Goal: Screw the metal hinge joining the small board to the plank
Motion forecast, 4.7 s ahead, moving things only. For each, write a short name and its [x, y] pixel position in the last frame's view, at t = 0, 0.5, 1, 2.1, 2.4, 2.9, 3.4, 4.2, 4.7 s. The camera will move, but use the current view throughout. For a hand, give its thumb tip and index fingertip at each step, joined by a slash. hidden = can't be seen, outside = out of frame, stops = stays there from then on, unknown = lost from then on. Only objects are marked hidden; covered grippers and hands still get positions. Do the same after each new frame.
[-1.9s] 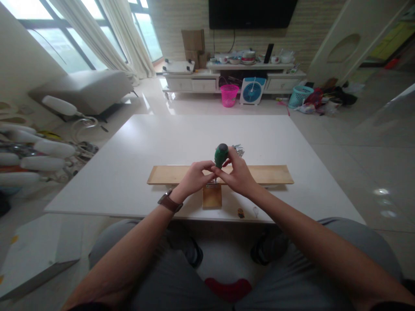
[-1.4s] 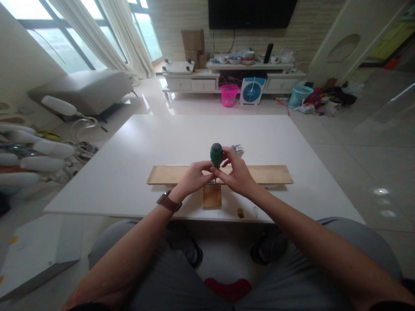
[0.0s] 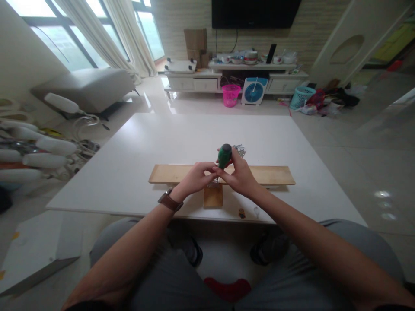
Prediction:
green-handled screwdriver: [224, 160] [222, 158] [232, 148] [230, 150] [230, 151] [230, 151] [231, 151] [234, 146] [235, 157]
small metal screw: hidden hidden [217, 183] hidden hidden hidden [218, 180] [217, 174] [218, 174]
left hand: [219, 174]/[220, 176] [219, 171]/[217, 174] [216, 180]/[221, 178] [218, 180]/[220, 183] [215, 180]/[222, 182] [216, 182]/[221, 182] [219, 178]/[221, 180] [220, 173]/[221, 164] [221, 172]/[219, 163]
right hand: [213, 167]/[216, 156] [215, 167]/[219, 159] [223, 157]/[228, 150] [222, 159]/[228, 153] [222, 161]/[227, 153] [222, 160]/[227, 154] [222, 159]/[228, 154] [229, 155]/[231, 149] [230, 162]/[229, 153]

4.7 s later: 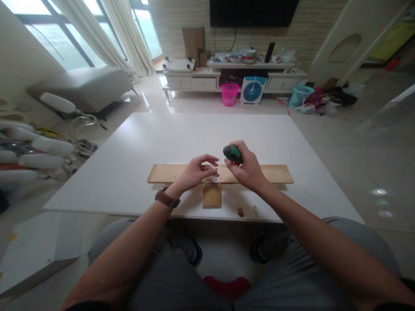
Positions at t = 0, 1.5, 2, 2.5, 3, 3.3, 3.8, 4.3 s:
green-handled screwdriver: [233, 155] [243, 197] [243, 196] [256, 153] [253, 155] [232, 153] [210, 154] [209, 159]
small metal screw: [217, 173] hidden hidden [238, 195] stops
left hand: [220, 171]/[218, 163] [203, 158]/[208, 157] [201, 161]/[206, 158] [204, 162]/[207, 160] [207, 163]/[209, 163] [214, 171]/[218, 169] [213, 171]/[214, 169] [213, 173]/[213, 172]
right hand: [228, 161]/[228, 152] [245, 196]/[242, 201] [244, 193]/[241, 198] [250, 162]/[259, 152] [251, 159]/[257, 150] [230, 160]/[238, 147] [208, 157]/[213, 146] [206, 160]/[211, 149]

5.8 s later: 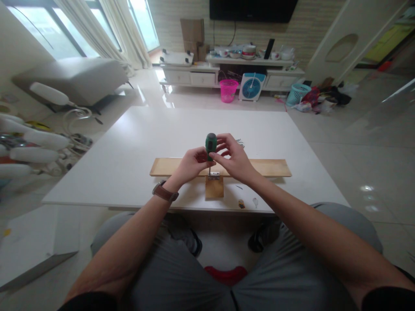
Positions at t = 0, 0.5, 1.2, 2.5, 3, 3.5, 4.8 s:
green-handled screwdriver: [211, 150] [213, 149] [212, 150] [214, 150] [220, 143] [253, 142] [228, 157]
right hand: [208, 155]/[213, 141] [211, 154]/[214, 142] [209, 156]/[213, 143] [211, 155]/[213, 143] [215, 148]/[222, 137] [249, 150]/[258, 135] [223, 156]/[231, 145]

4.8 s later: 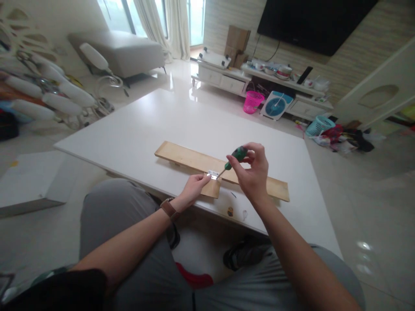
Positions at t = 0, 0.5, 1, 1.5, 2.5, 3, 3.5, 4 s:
right hand: [230, 157]/[241, 150] [232, 154]/[239, 149] [232, 151]/[228, 147] [233, 153]/[228, 147] [228, 153]/[236, 150] [225, 149]/[235, 151] [230, 155]/[226, 150] [231, 158]/[222, 151]

